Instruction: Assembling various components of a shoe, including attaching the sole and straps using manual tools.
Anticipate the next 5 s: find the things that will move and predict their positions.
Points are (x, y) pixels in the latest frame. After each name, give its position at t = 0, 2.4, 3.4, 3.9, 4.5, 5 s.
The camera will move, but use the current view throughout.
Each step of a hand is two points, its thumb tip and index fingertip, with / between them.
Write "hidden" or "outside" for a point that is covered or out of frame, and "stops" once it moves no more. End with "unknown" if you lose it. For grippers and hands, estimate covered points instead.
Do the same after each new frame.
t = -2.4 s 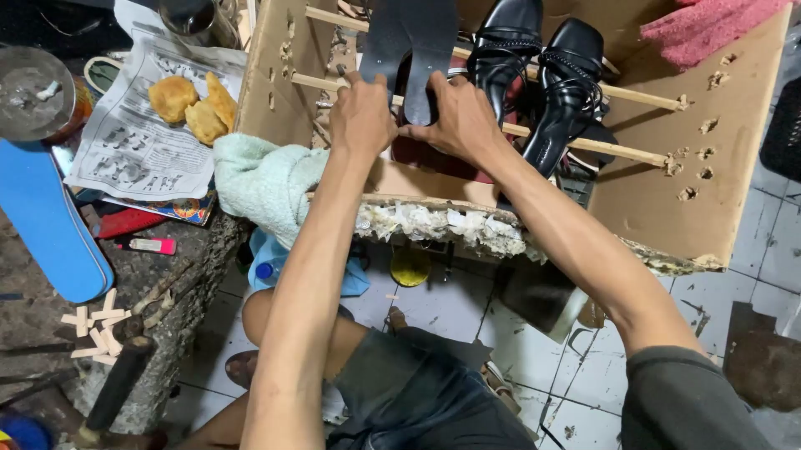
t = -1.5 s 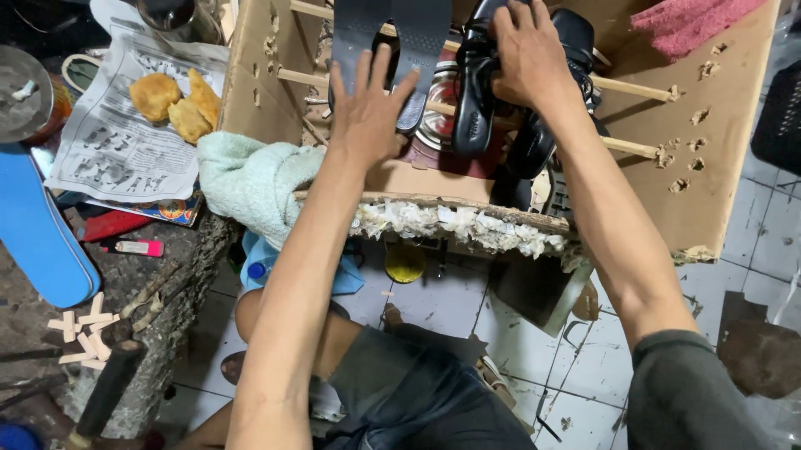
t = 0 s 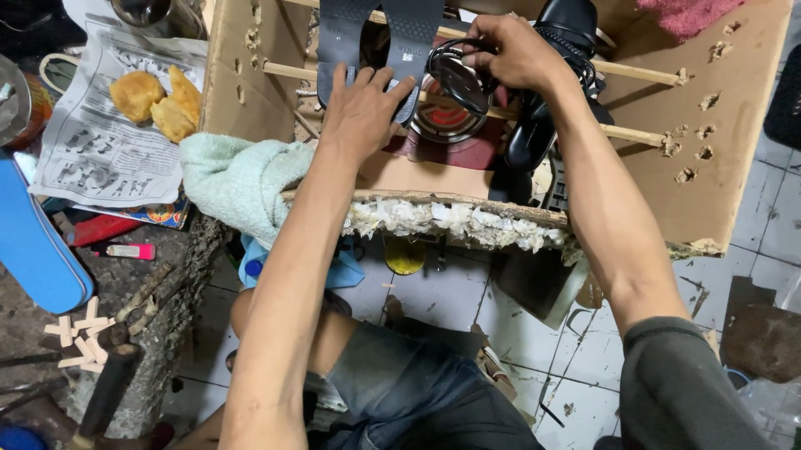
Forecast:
black strappy sandal with tan underside: (463, 75) hidden (474, 49) (425, 128) (331, 283) outside
left hand: (400, 128)/(413, 76) (401, 128)/(414, 77) (401, 130)/(414, 77) (405, 135)/(414, 76) (280, 390)/(176, 403) outside

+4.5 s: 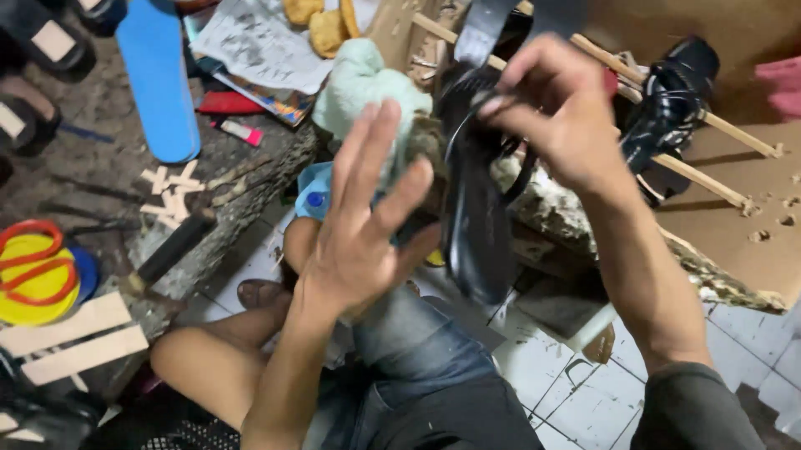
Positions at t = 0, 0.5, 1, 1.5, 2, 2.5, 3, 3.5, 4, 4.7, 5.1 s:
black strappy sandal with tan underside: (473, 181) (264, 387) (266, 402) (262, 401) (282, 392) (297, 386) (300, 389) (301, 395) (243, 403) (247, 403) (242, 410)
hammer with black handle: (169, 254) (169, 259) (225, 270) (341, 322) (334, 286) (332, 286) (356, 300) (363, 318) (345, 305) (310, 333) (323, 340)
left hand: (446, 227)/(424, 169) (282, 365)/(258, 348) (278, 381)/(275, 371) (278, 355)/(276, 359) (295, 362)/(290, 368) (300, 364)/(298, 360) (308, 367)/(304, 361) (308, 371)/(299, 362) (252, 411)/(236, 407) (262, 404)/(238, 407) (259, 409)/(238, 413)
right hand: (480, 110)/(510, 86) (179, 280)/(160, 264) (166, 335)/(139, 301) (306, 355)/(316, 334) (283, 320)/(294, 337) (292, 319)/(319, 353) (332, 329)/(344, 353) (358, 336)/(369, 357) (320, 334)/(319, 342) (277, 364)/(278, 337) (299, 378)/(305, 364)

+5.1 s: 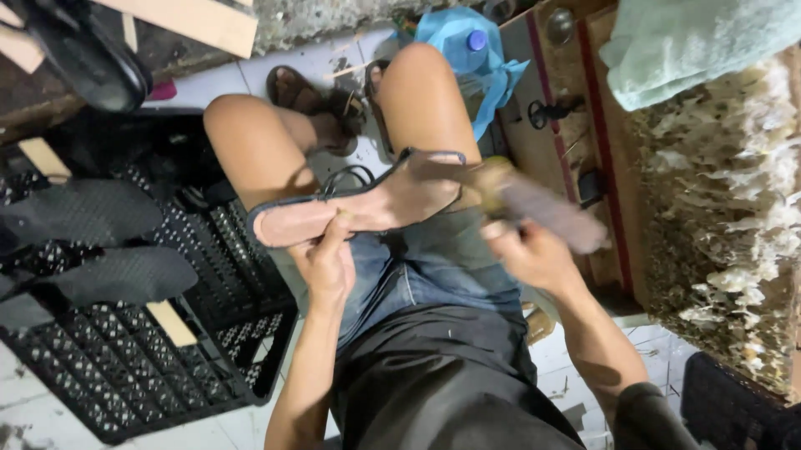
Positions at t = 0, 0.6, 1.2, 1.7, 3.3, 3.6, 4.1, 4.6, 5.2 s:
black strappy sandal with tan underside: (360, 207) (368, 202) (375, 199) (373, 196) (386, 180) stops
hammer with black handle: (503, 198) (527, 197) (528, 222) (496, 242) (299, 7) stops
small beige strip: hidden hidden hidden hidden hidden hidden outside (374, 7) (368, 154)
small beige strip: hidden hidden hidden hidden hidden hidden hidden (369, 0) (372, 165)
left hand: (344, 215)/(321, 204) (342, 212)/(324, 200) (349, 215)/(332, 210) (348, 209)/(333, 206) (290, 182)/(250, 161) (301, 112)/(279, 94) outside outside (379, 164)/(361, 131)
right hand: (479, 220)/(489, 210) (521, 203)/(505, 247) (520, 233)/(501, 245) (481, 259)/(476, 292) outside outside outside (385, 19)/(374, 1) (385, 158)/(373, 159)

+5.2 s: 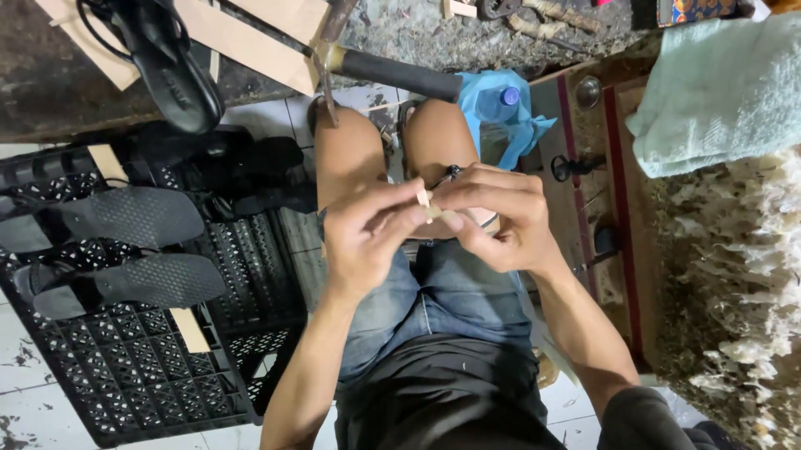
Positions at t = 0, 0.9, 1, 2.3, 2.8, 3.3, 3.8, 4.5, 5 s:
black strappy sandal with tan underside: (432, 225) (432, 225) (432, 225) (432, 225) (432, 225) (402, 223) (399, 221) (398, 223) (397, 228)
small beige strip: (424, 200) (413, 258) (414, 262) (418, 307) (393, 242) (369, 231) stops
small beige strip: (427, 210) (415, 269) (411, 271) (388, 289) (371, 283) (368, 276) (368, 274) (376, 273) (382, 272)
left hand: (430, 208)/(419, 179) (411, 272)/(410, 265) (408, 272)/(409, 261) (375, 287)/(376, 270) (366, 279)/(369, 261) (358, 277)/(365, 236) (362, 271)/(375, 229) (364, 273)/(379, 234) (364, 277)/(364, 251)
right hand: (443, 208)/(431, 206) (430, 271)/(417, 268) (427, 273)/(415, 269) (421, 332)/(423, 309) (405, 242)/(403, 235) (387, 232)/(380, 227) (388, 232)/(377, 228) (389, 220)/(390, 212) (402, 259)/(388, 248)

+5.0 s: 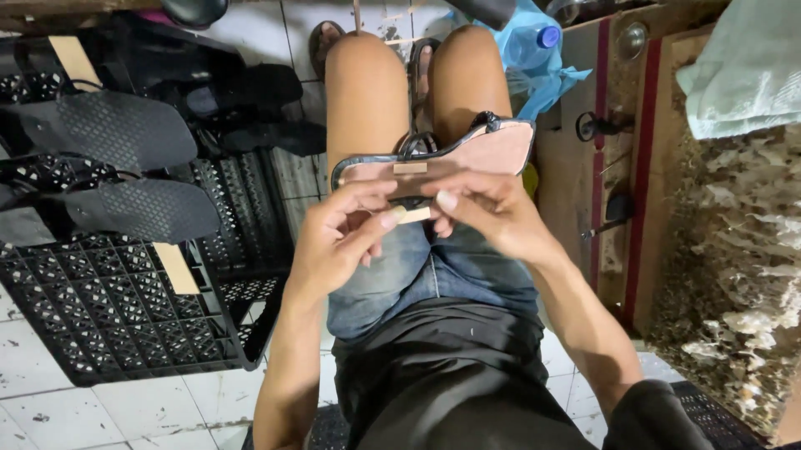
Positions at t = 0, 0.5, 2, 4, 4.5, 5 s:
black strappy sandal with tan underside: (436, 164) (436, 164) (453, 188) outside outside (583, 260)
black heeled outsole: hidden hidden hidden outside outside (624, 306)
small beige strip: (414, 215) (409, 202) (437, 199) outside outside hidden
left hand: (394, 220)/(396, 190) (397, 205)/(401, 190) (426, 206)/(382, 150) outside outside (610, 199)/(622, 157)
right hand: (440, 202)/(422, 189) (423, 203)/(423, 194) (450, 209)/(465, 183) outside outside (627, 285)/(649, 227)

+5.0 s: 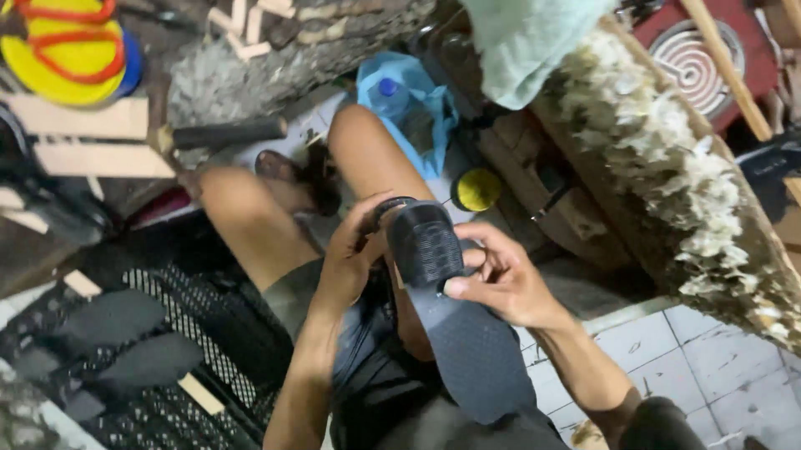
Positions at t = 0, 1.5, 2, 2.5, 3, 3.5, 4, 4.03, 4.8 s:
black strappy sandal with tan underside: (403, 281) (319, 347) (314, 346) (306, 352) (289, 359) (260, 400) (316, 290) (319, 288) (355, 278)
black heeled outsole: (453, 306) (359, 367) (356, 369) (355, 369) (337, 375) (311, 396) (337, 318) (340, 314) (374, 314)
left hand: (392, 224)/(388, 187) (293, 320)/(315, 289) (292, 326)/(317, 295) (326, 374)/(276, 297) (300, 361)/(283, 308) (288, 390)/(274, 342) (287, 356)/(265, 328) (295, 357)/(273, 326) (352, 340)/(354, 313)
right hand: (449, 287)/(446, 228) (373, 357)/(358, 291) (369, 357)/(355, 290) (393, 347)/(379, 289) (362, 360)/(349, 300) (339, 380)/(311, 338) (383, 310)/(322, 261) (385, 304)/(328, 253) (368, 318)/(370, 299)

